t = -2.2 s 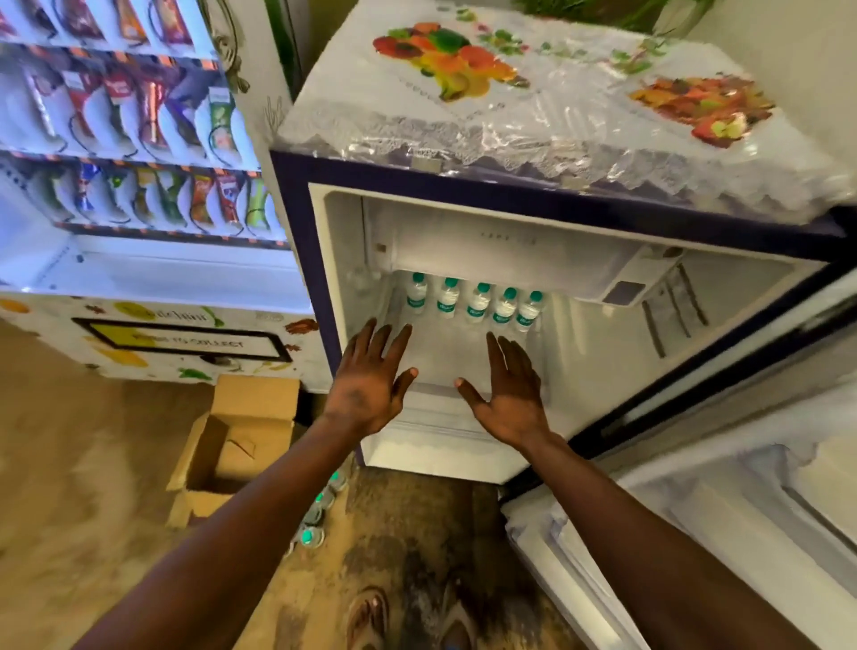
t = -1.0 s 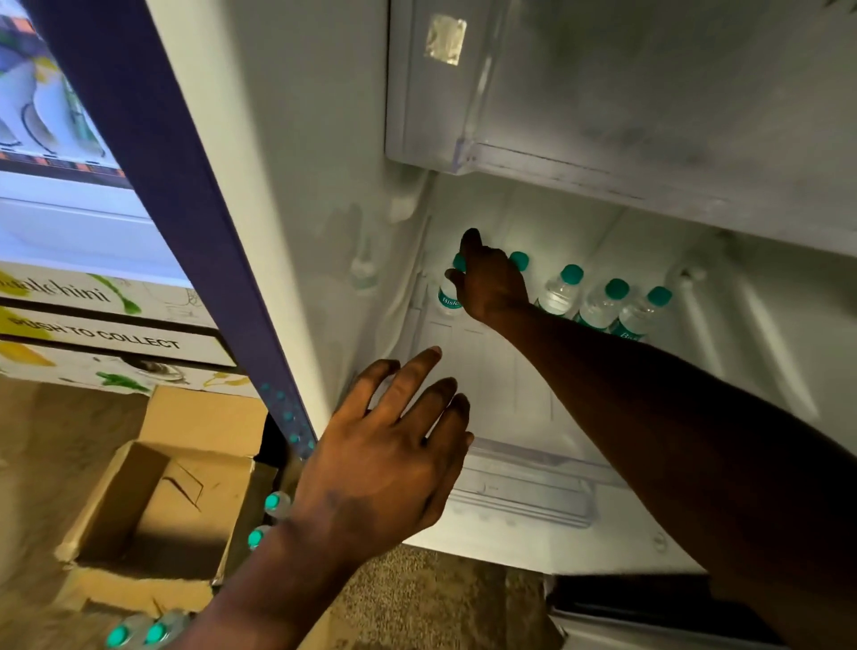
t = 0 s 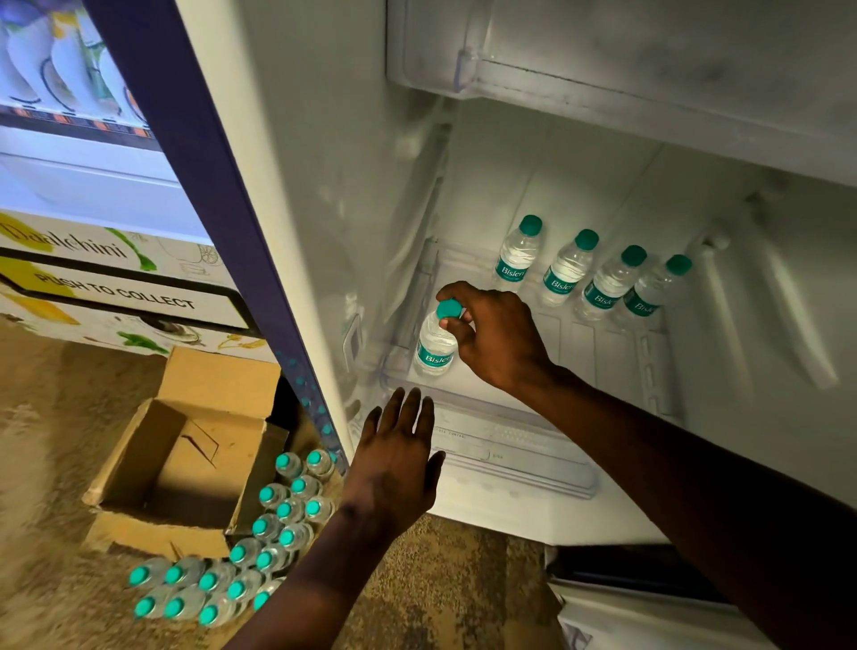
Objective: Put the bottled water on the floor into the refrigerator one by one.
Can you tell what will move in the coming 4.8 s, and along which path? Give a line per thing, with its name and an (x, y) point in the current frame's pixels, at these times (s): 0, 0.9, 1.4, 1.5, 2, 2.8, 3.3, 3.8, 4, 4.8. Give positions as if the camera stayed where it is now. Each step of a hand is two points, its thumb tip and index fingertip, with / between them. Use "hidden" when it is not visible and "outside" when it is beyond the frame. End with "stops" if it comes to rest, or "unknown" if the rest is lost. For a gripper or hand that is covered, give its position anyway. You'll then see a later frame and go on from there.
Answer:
small teal-capped water bottle: (518, 252) (518, 252) (515, 270) (515, 281) (500, 354) stops
small teal-capped water bottle: (568, 267) (568, 267) (568, 267) (568, 267) (568, 267) (568, 267) (566, 287) (561, 351) (558, 369) (549, 368)
left hand: (443, 443)/(429, 385) (445, 436)/(431, 395) (453, 425)/(433, 392) (454, 424)/(433, 391) (461, 428)/(436, 390) (492, 441)/(482, 407) (496, 439)/(485, 406) (516, 447)/(511, 408) (519, 448)/(508, 409) (530, 459)/(517, 415)
right hand: (443, 325)/(443, 294) (529, 248)/(540, 199) (528, 269)/(527, 244) (527, 279)/(526, 256) (512, 346)/(505, 312) (577, 261)/(597, 213) (578, 288)/(578, 258) (577, 347)/(575, 308) (573, 374)/(568, 329) (631, 251)/(655, 222)

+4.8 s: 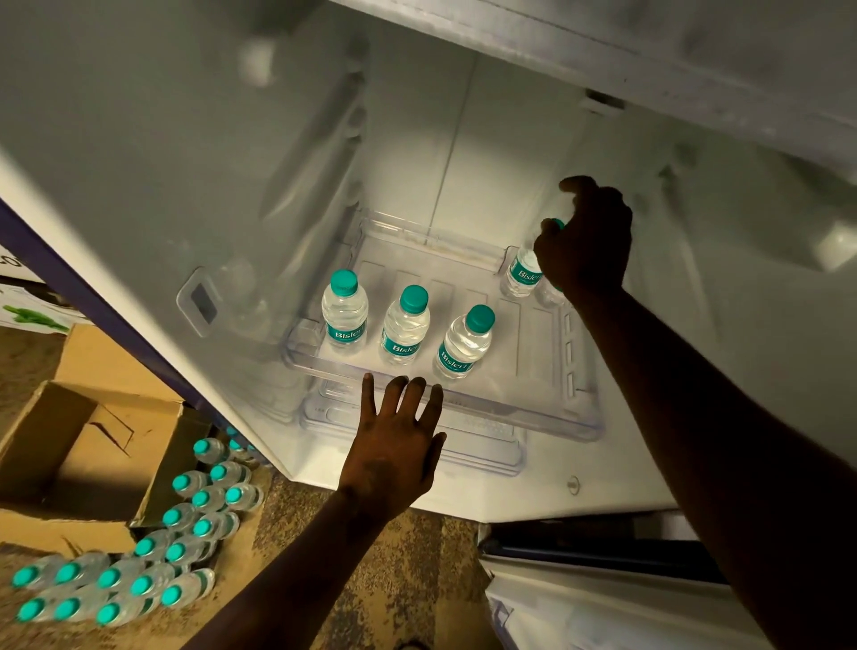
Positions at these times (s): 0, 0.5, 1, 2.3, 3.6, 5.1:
small teal-capped water bottle: (530, 263) (524, 267) (523, 341) (520, 363) stops
small teal-capped water bottle: (579, 254) (579, 254) (579, 254) (569, 278) (585, 374) hidden
left hand: (438, 435)/(429, 391) (434, 437)/(430, 390) (436, 435)/(429, 390) (434, 433)/(431, 393) (423, 487)/(429, 410) outside/(40, 613)
right hand: (541, 220)/(566, 191) (535, 277)/(541, 239) (538, 312)/(541, 291) (579, 275)/(590, 240) (596, 363)/(606, 335) (77, 618)/(99, 549)

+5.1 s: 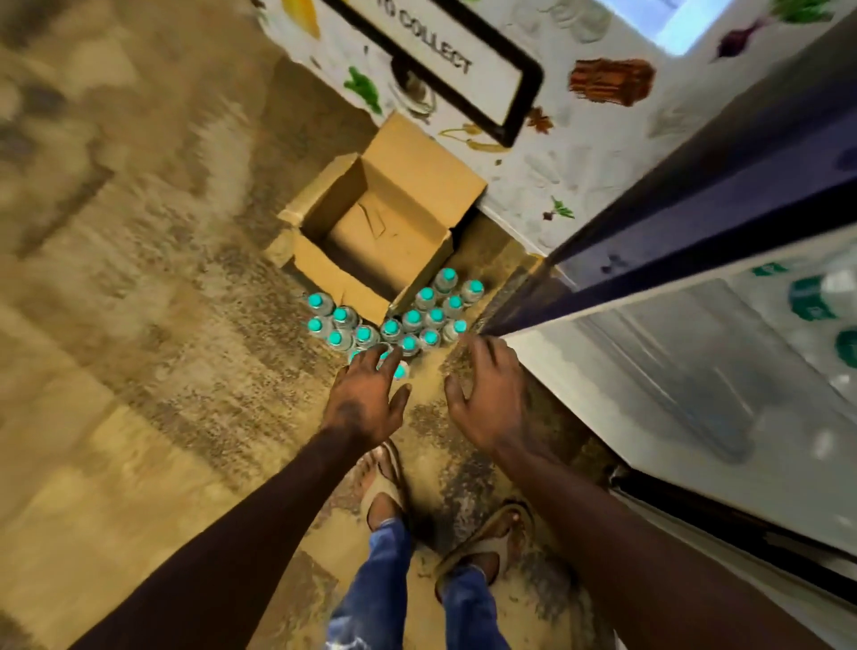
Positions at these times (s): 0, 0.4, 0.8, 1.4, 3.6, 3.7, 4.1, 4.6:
small teal-capped water bottle: (320, 304) (320, 304) (315, 303) (306, 297) hidden outside outside outside
left hand: (403, 385)/(390, 348) (316, 334)/(300, 322) (316, 308)/(305, 293) (296, 299)/(289, 284) outside outside (817, 292)/(787, 227) (789, 312)/(780, 243)
right hand: (445, 375)/(461, 334) (353, 342)/(362, 308) (335, 331)/(343, 304) (344, 318)/(350, 293) unknown

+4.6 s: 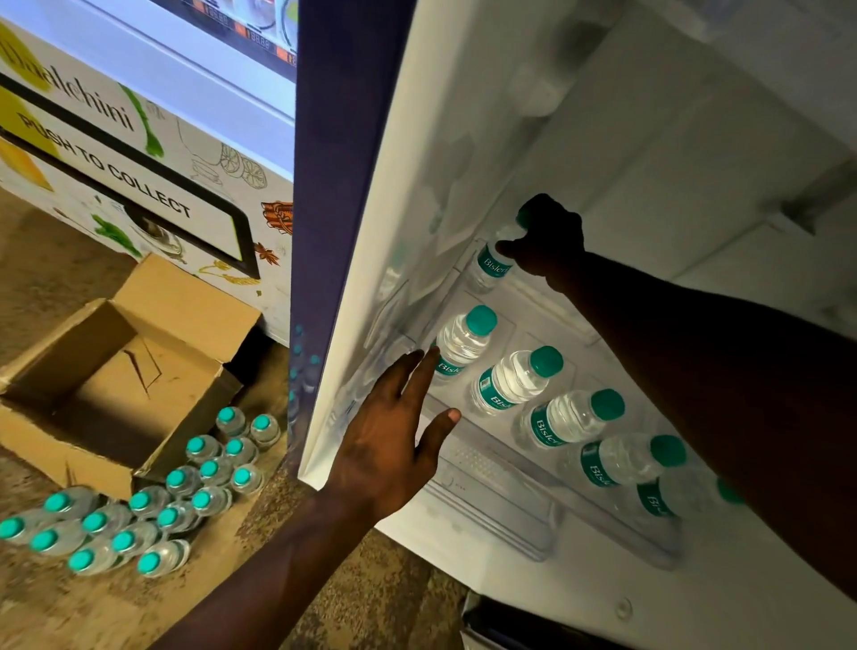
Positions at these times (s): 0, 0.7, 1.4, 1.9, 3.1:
small teal-capped water bottle: (23, 525) (23, 525) (23, 525) (17, 529) outside
small teal-capped water bottle: (56, 537) (56, 537) (56, 537) (56, 537) (40, 547)
left hand: (455, 412)/(434, 345) (365, 539)/(365, 476) (24, 578)/(25, 549) outside outside
right hand: (492, 240)/(527, 214) (416, 411)/(426, 403) (19, 554)/(29, 532) (28, 530)/(37, 500) (38, 545)/(38, 522)

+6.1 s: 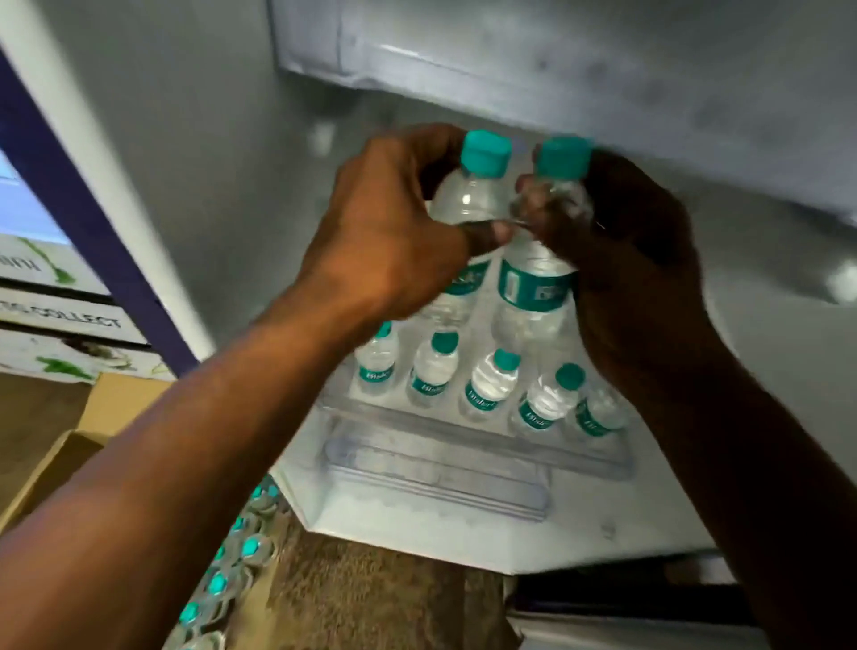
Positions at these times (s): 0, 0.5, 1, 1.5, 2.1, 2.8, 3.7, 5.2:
small teal-capped water bottle: (465, 235) (463, 254) (452, 264) (440, 272) (441, 276) (449, 263) stops
small teal-capped water bottle: (541, 248) (515, 251) (490, 263) (475, 277) (476, 277) (483, 269) stops
small teal-capped water bottle: (93, 629) (93, 629) (93, 629) (93, 629) (93, 629) (93, 629) (93, 629) outside
left hand: (523, 234)/(494, 165) (504, 239)/(473, 193) (472, 262)/(463, 224) (455, 269)/(454, 233) (453, 264)/(457, 227) (456, 318)/(447, 278) outside outside
right hand: (584, 262)/(592, 223) (511, 214)/(527, 191) (485, 239)/(498, 219) (473, 251)/(489, 240) (475, 248)/(494, 236) (462, 283)/(486, 261) outside/(94, 621) outside

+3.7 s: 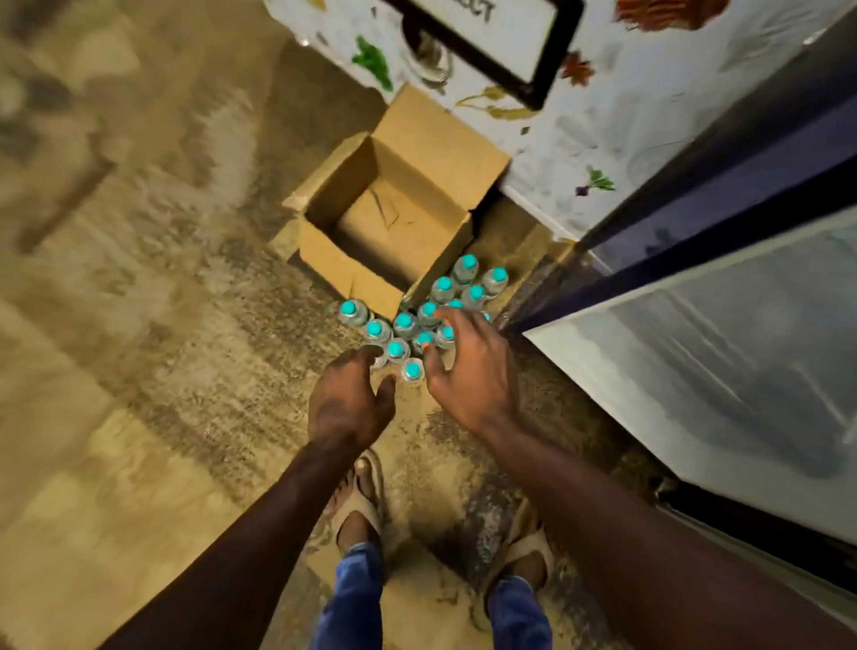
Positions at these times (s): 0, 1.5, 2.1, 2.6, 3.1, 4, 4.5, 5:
small teal-capped water bottle: (354, 314) (318, 345) (294, 357) (341, 374) (392, 378) (519, 374) (603, 399) outside
small teal-capped water bottle: (378, 331) (338, 358) (337, 371) (380, 378) (432, 383) (566, 384) (671, 421) outside
left hand: (388, 380)/(376, 355) (315, 345)/(311, 335) (281, 330)/(297, 333) (331, 332)/(357, 338) (378, 328)/(410, 340) (543, 343)/(528, 331) (633, 380)/(600, 338) outside
right hand: (426, 348)/(434, 314) (344, 357)/(342, 339) (348, 327)/(341, 326) (369, 333)/(366, 340) (430, 346)/(421, 344) (569, 359)/(567, 340) (703, 396)/(688, 355) outside

